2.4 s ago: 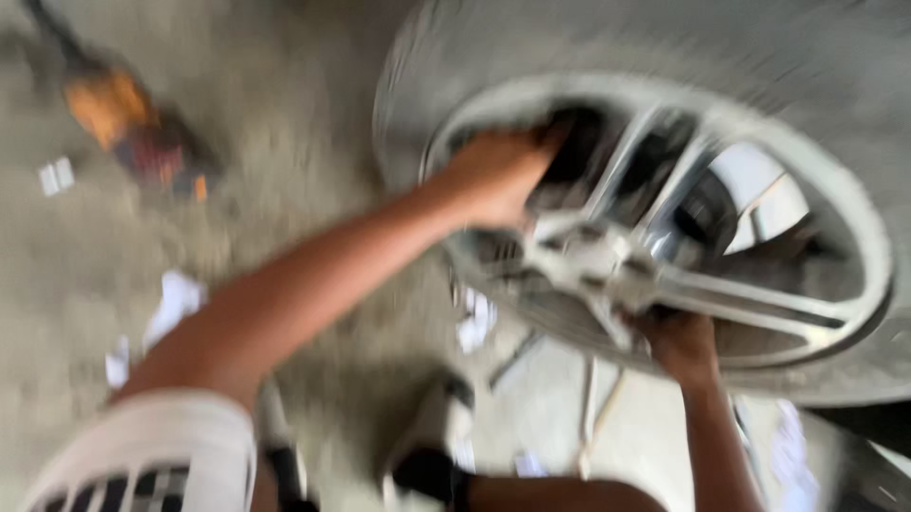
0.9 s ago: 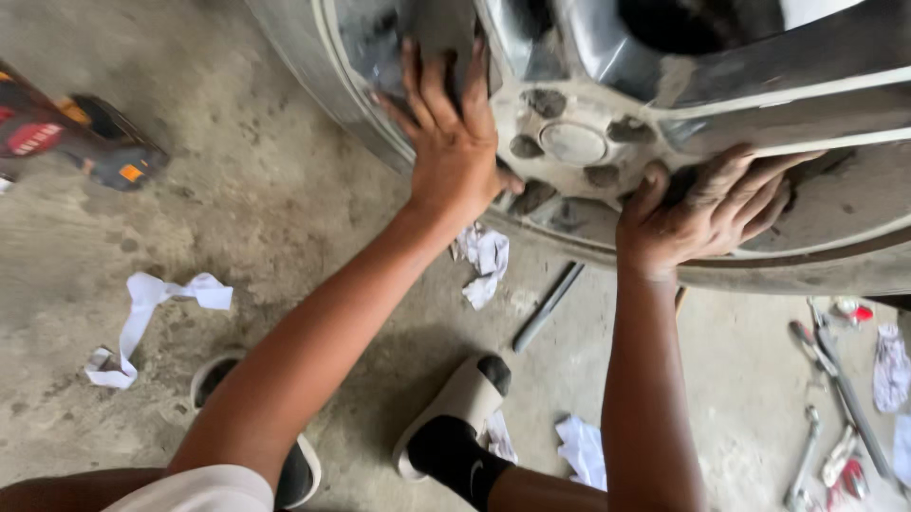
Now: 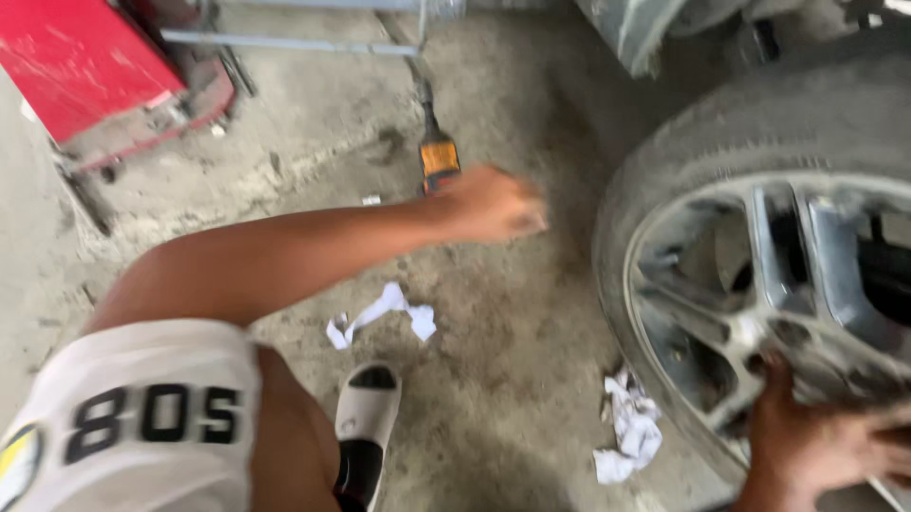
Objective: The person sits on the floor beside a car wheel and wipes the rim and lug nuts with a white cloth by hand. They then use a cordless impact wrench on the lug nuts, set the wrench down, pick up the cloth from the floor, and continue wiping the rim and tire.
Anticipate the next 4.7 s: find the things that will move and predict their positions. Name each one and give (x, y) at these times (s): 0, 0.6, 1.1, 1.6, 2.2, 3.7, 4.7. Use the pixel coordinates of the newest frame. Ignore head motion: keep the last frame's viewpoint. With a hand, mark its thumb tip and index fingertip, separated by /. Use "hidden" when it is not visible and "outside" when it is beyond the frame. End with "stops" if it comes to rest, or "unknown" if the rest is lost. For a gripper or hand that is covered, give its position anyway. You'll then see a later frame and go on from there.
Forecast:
car wheel with silver alloy rim: (804, 334) (819, 363) (833, 389) (841, 348) (823, 355) stops
chrome lug nut: hidden hidden hidden hidden (709, 397) (805, 407) (814, 412)

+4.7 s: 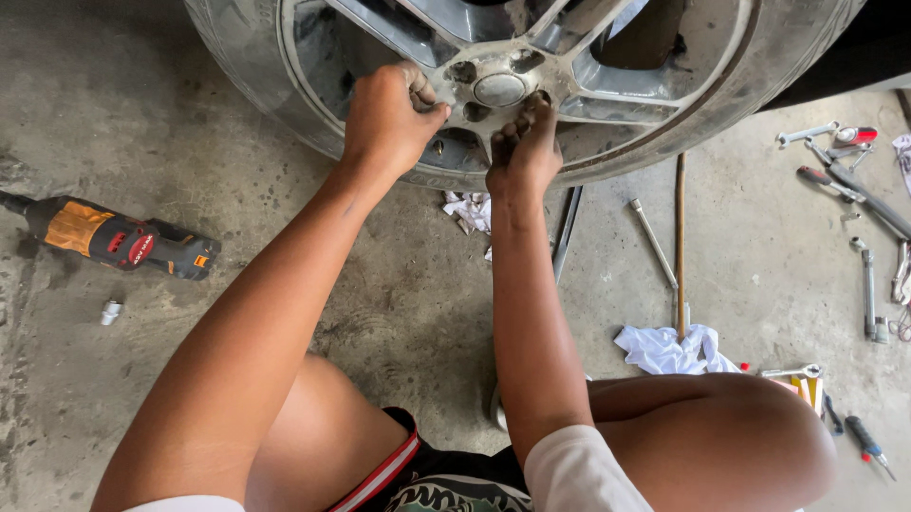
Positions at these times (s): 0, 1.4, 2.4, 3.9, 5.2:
chrome lug nut: hidden hidden hidden (457, 145) (466, 70)
left hand: (448, 108)/(427, 105) (442, 104)/(428, 101) (440, 105)/(431, 99) (471, 125)/(459, 137) (413, 50)/(409, 62)
right hand: (545, 108)/(528, 107) (541, 108)/(529, 111) (539, 100)/(529, 102) (451, 158)/(470, 135) (465, 75)/(462, 78)

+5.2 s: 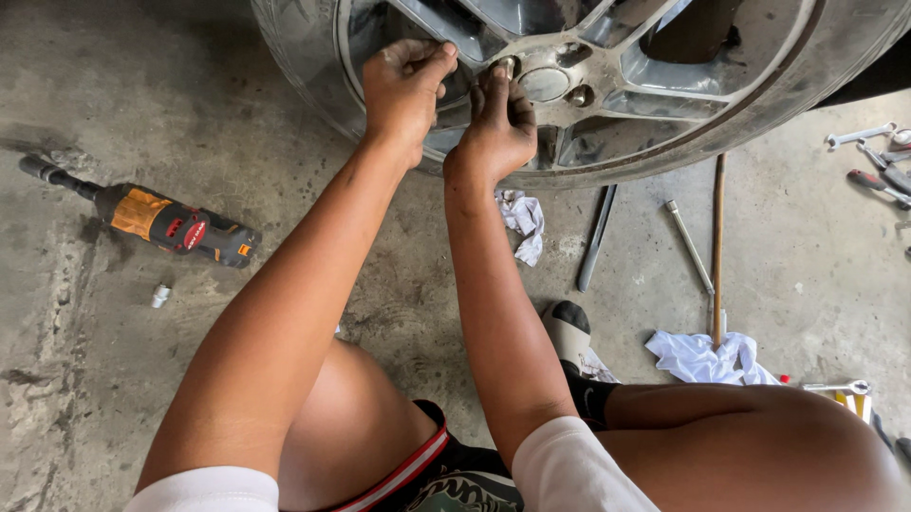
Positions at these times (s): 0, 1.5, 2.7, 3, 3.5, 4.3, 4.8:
left hand: (455, 47)/(450, 58) (450, 50)/(446, 58) (466, 40)/(451, 41) (462, 41)/(448, 51) (461, 43)/(449, 52) (470, 48)/(457, 43) (490, 35)/(461, 28)
right hand: (504, 72)/(501, 75) (513, 80)/(483, 81) (515, 73)/(491, 82) (512, 77)/(487, 81) (515, 78)/(493, 83) (520, 78)/(502, 79) (536, 48)/(512, 39)

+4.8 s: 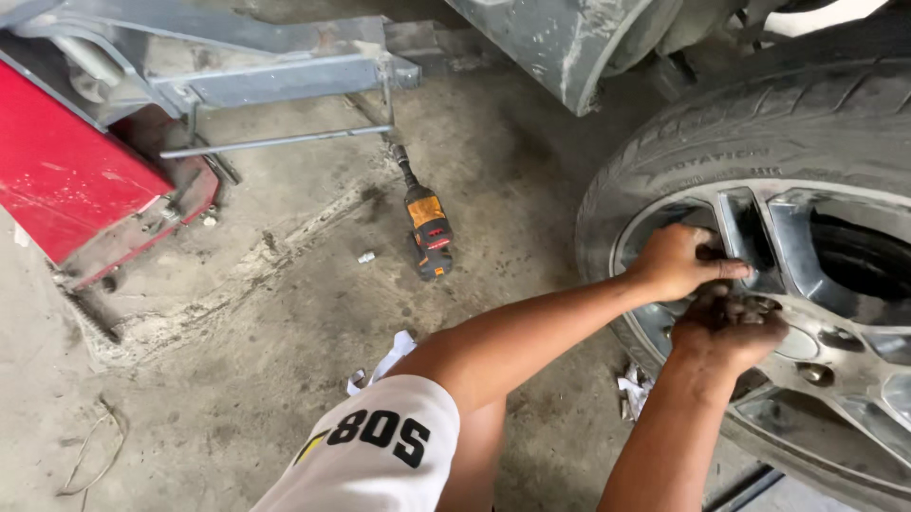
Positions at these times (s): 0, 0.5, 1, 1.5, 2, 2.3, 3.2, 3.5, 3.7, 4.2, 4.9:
chrome lug nut: hidden hidden hidden hidden hidden hidden hidden hidden (679, 383) (813, 376) (836, 349)
left hand: (754, 273)/(725, 251) (730, 271)/(712, 263) (726, 265)/(705, 261) (733, 262)/(717, 261) (732, 262)/(709, 264) (734, 263)/(709, 265) (688, 289)/(658, 327) (712, 366)/(684, 354) (729, 347)/(708, 345) (726, 324)/(712, 333) (732, 302)/(712, 307)
right hand: (778, 306)/(759, 285) (744, 314)/(731, 309) (742, 307)/(723, 304) (747, 303)/(726, 300) (771, 369)/(759, 373) (786, 367)/(782, 378) (726, 377)/(712, 377) (658, 404)/(678, 379) (677, 400)/(696, 383) (815, 390)/(806, 373) (819, 349)/(854, 356)

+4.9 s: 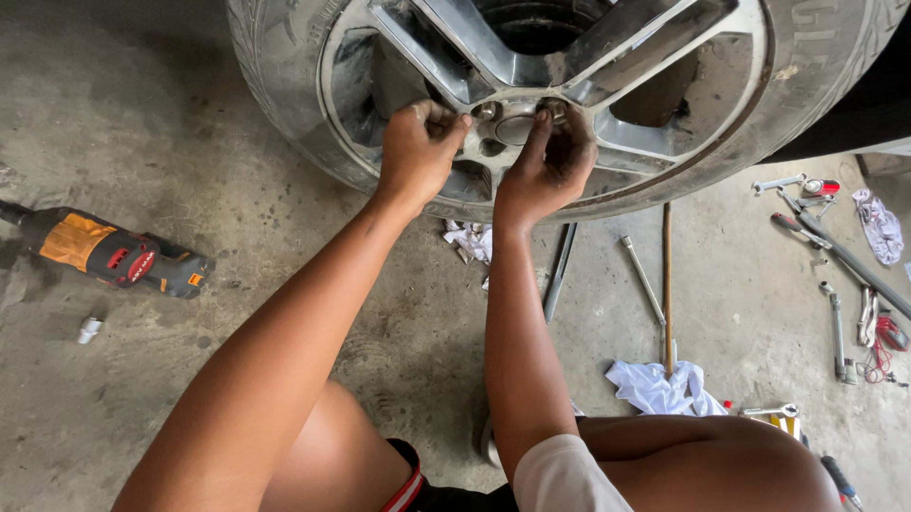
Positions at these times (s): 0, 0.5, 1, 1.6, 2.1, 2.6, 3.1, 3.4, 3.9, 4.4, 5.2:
chrome lug nut: (555, 110) (551, 109) (548, 106) (547, 109) (543, 107) (523, 101) (490, 94) (509, 101) (482, 94) (489, 96) (496, 97)
chrome lug nut: hidden hidden hidden hidden hidden (464, 173) (501, 272) (482, 267) (497, 268) (484, 267) (479, 264)
left hand: (469, 118)/(459, 132) (474, 118)/(455, 131) (474, 120)/(455, 131) (475, 120)/(455, 129) (463, 141)/(456, 152) (467, 176)/(468, 162) (464, 84)/(488, 102) (499, 98)/(487, 103) (445, 94)/(469, 108) (468, 89)/(464, 99) (473, 91)/(467, 96)
right hand: (545, 118)/(568, 108) (559, 109)/(545, 114) (558, 107)/(542, 124) (555, 114)/(533, 131) (558, 102)/(520, 125) (490, 183)/(465, 162) (515, 245)/(510, 250) (499, 242)/(492, 246) (514, 246)/(505, 251) (500, 248)/(495, 250) (494, 247)/(488, 249)

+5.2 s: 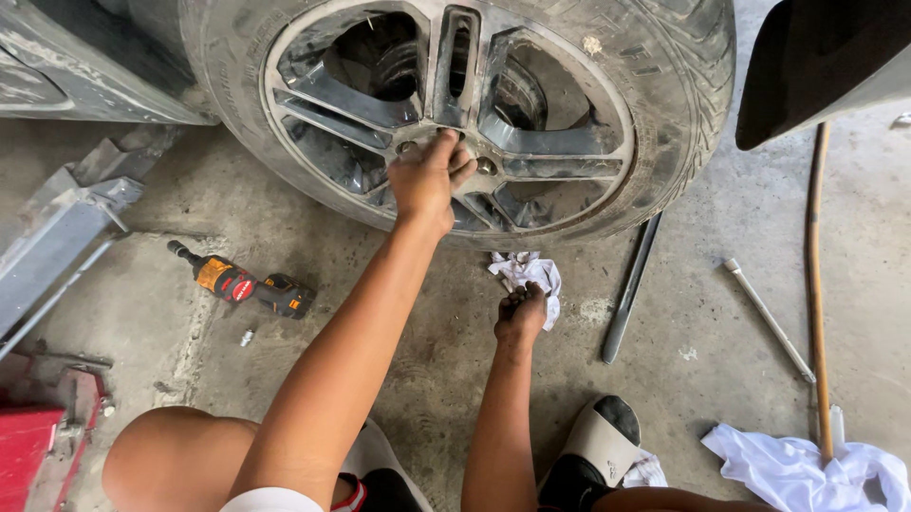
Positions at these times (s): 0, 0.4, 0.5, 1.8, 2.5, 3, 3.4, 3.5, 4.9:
chrome lug nut: (521, 294) (519, 294) (521, 295) (511, 273) (516, 275) (496, 263) (492, 224) (483, 201) (503, 177)
left hand: (452, 135)/(451, 140) (432, 135)/(444, 154) (437, 134)/(465, 144) (460, 138)/(454, 150) (466, 136)/(455, 141) (468, 160)/(449, 166) (417, 186)/(383, 158) (451, 206)/(409, 158) (453, 180)/(427, 161)
right hand: (538, 277)/(531, 279) (534, 275)/(530, 275) (536, 277)/(532, 277) (518, 257)/(517, 254) (528, 260)/(523, 255) (485, 250)/(493, 242) (475, 213)/(489, 204) (480, 204)/(493, 193) (496, 183)/(507, 186)

